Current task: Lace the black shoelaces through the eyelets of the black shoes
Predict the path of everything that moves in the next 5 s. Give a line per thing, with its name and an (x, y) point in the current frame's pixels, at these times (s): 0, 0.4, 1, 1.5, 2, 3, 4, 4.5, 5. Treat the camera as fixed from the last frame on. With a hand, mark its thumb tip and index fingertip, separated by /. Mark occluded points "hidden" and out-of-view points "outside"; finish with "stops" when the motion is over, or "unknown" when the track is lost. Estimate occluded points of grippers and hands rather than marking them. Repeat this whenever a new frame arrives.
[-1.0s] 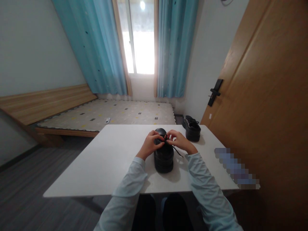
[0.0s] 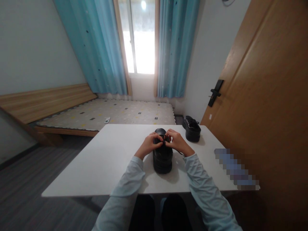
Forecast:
left hand: (162, 144)/(162, 142) (161, 142)/(161, 141) (163, 139)/(162, 137) (160, 136)/(157, 133) (150, 131)/(149, 129) (160, 137)/(160, 133) (162, 140)/(163, 136) stops
right hand: (166, 142)/(165, 141) (166, 140)/(165, 139) (166, 138)/(165, 137) (167, 135)/(166, 131) (179, 125)/(173, 130) (164, 138)/(167, 139) stops

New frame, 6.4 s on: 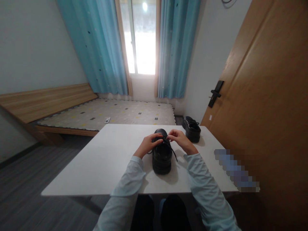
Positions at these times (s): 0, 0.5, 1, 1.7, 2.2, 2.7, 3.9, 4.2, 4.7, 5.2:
right hand: (167, 137)/(169, 138) (169, 135)/(170, 132) (173, 130)/(175, 127) (170, 130)/(170, 129) (172, 128)/(173, 128) (173, 129)/(172, 128) (163, 148)/(161, 135) stops

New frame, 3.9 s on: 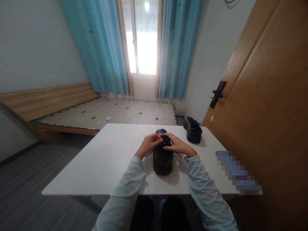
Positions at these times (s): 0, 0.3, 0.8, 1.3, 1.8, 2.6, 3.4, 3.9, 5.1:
left hand: (163, 140)/(161, 141) (162, 139)/(161, 140) (161, 138)/(160, 139) (164, 142)/(163, 138) (161, 137)/(160, 136) (162, 137)/(160, 138) (161, 139)/(157, 137) (154, 136)/(155, 134) (160, 141)/(158, 140)

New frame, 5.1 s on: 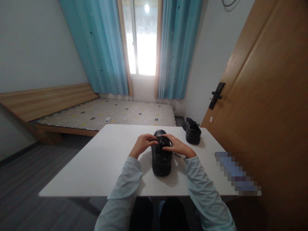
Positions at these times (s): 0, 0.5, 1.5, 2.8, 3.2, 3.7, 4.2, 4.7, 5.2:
black shoelace: (158, 141) (157, 137) (161, 139) (163, 140) (163, 140) (163, 141) (164, 140) stops
left hand: (158, 142)/(156, 141) (154, 137)/(154, 137) (155, 136)/(156, 136) (158, 140)/(160, 138) stops
right hand: (163, 149)/(161, 136) (163, 149)/(161, 136) (166, 136)/(167, 137) (167, 137)/(168, 139) (166, 135)/(167, 138) (166, 138)/(167, 135) (167, 136)/(170, 134) (168, 139)/(167, 135) (172, 137)/(169, 134)

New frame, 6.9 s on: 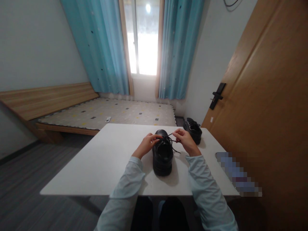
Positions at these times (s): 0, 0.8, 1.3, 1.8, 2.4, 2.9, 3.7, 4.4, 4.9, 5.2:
right hand: (172, 133)/(175, 135) (171, 140)/(174, 142) (178, 136)/(179, 137) (177, 136)/(180, 136) (180, 133)/(182, 131) (172, 140)/(170, 134) (167, 148)/(165, 136) (166, 148)/(165, 136) (166, 149)/(169, 137) (167, 149)/(170, 139)

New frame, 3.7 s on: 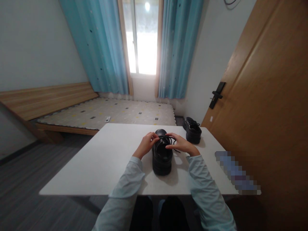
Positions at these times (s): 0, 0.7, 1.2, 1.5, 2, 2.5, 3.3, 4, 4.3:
left hand: (158, 139)/(158, 140) (158, 136)/(157, 137) (161, 139)/(158, 139) (160, 138)/(158, 139) (158, 136)/(157, 137) (157, 137)/(152, 134) (158, 140)/(157, 137) (152, 137)/(153, 136) (149, 135)/(150, 134)

